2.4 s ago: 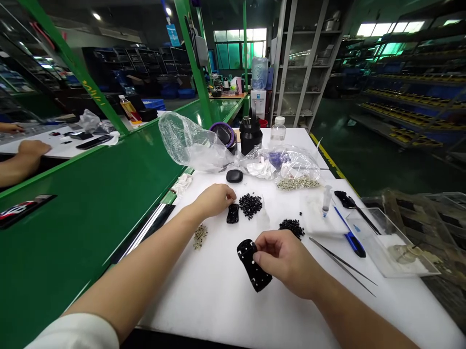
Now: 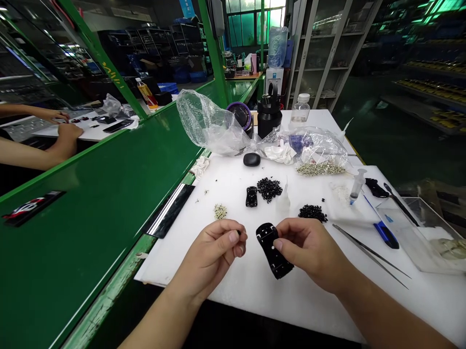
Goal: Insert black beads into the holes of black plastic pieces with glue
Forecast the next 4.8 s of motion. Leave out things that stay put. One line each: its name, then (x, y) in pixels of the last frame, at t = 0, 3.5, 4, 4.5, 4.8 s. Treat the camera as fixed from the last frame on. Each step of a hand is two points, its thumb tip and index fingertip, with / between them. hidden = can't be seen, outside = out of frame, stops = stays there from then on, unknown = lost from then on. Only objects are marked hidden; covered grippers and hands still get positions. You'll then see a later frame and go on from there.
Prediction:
black plastic toy car shell: (275, 250) (271, 270) (267, 270) (267, 269) (284, 287)
left hand: (240, 233)/(240, 231) (258, 248)/(259, 245) (259, 245)/(257, 243) (259, 246)/(256, 241) (275, 256)/(271, 253)
right hand: (272, 242)/(271, 247) (282, 264)/(280, 262) outside outside (372, 289)/(356, 274)

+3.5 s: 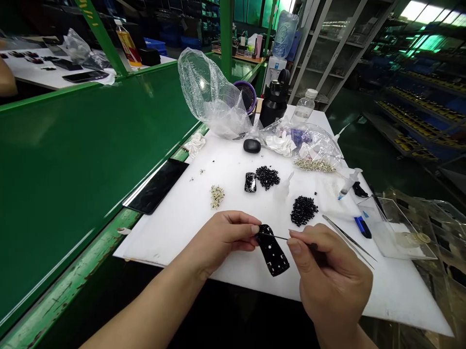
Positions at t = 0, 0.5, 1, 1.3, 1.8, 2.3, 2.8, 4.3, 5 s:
black plastic toy car shell: (272, 250) (266, 250) (266, 249) (286, 264) (297, 271) (279, 256) (283, 255) (297, 264) (295, 247)
left hand: (261, 229)/(260, 227) (261, 227)/(257, 225) (261, 227)/(257, 224) (279, 236)/(274, 234) (296, 248)/(291, 239) (289, 247)/(280, 240) (291, 245)/(283, 238) (315, 254)/(301, 242) (310, 248)/(299, 231)
right hand: (291, 243)/(294, 239) outside (438, 233)/(447, 228) (360, 267)/(343, 256) (299, 269)/(291, 277) (322, 232)/(312, 232) (310, 220)/(306, 223) (341, 238)/(330, 232) (329, 256)/(326, 247)

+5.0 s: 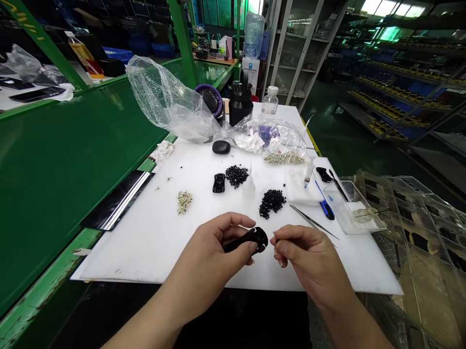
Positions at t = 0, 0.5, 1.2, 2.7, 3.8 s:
black plastic toy car shell: (248, 241) (243, 243) (242, 243) (243, 248) (243, 262)
left hand: (259, 240)/(253, 226) (253, 241)/(251, 229) (253, 241)/(251, 230) (251, 247)/(255, 237) (243, 264)/(259, 256)
right hand: (277, 245)/(276, 236) (269, 250)/(274, 241) (274, 245)/(272, 240) (261, 252)/(267, 249) (260, 265)/(259, 263)

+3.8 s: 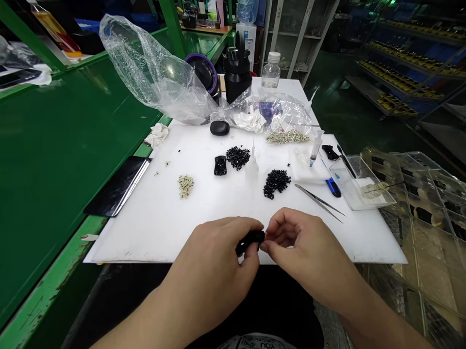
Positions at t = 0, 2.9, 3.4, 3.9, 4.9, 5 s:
black plastic toy car shell: (250, 239) (256, 240) (255, 239) (252, 236) (263, 242) (263, 242)
left hand: (249, 241)/(265, 233) (275, 248)/(269, 239) (272, 248)/(267, 239) (268, 243)/(261, 238) (278, 251)/(278, 244) (278, 250)/(278, 245)

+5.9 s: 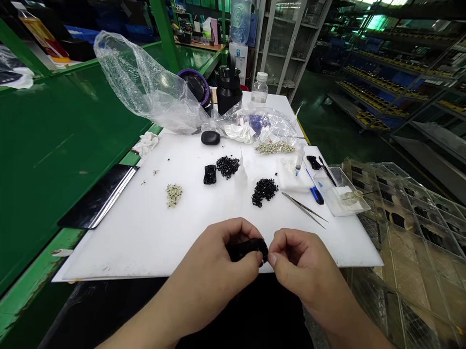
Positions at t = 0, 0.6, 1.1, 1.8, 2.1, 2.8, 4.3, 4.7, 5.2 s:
black plastic toy car shell: (248, 249) (228, 246) (204, 233) (192, 228) (194, 230) (194, 230) (195, 212) stops
left hand: (257, 257)/(259, 250) (239, 259)/(238, 227) (205, 240)/(212, 223) (160, 212)/(158, 213) (167, 206)/(170, 211) (161, 204)/(167, 205) (173, 215)/(176, 213) (171, 218)/(177, 213) (172, 219)/(176, 214)
right hand: (266, 259)/(270, 268) (289, 229)/(284, 252) (277, 230)/(281, 257) (203, 235)/(189, 221) (208, 237)/(193, 222) (207, 235)/(196, 222) (203, 225)/(204, 209) (205, 225)/(202, 216) (206, 224)/(203, 218)

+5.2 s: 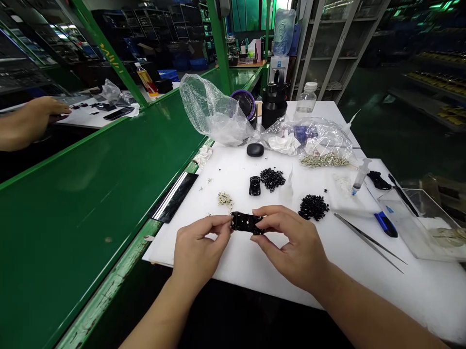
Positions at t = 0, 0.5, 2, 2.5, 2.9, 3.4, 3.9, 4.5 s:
black plastic toy car shell: (255, 185) (255, 185) (255, 185) (255, 185) (255, 185) (252, 182) (270, 224) (273, 225)
translucent white glue bottle: (287, 192) (287, 192) (287, 192) (287, 192) (287, 188) (327, 182) (341, 197) (367, 226)
right hand: (258, 236)/(258, 231) (260, 238)/(260, 232) (256, 256)/(257, 259) (258, 248)/(255, 251) (285, 187)/(286, 176) (322, 170)/(318, 166) unknown

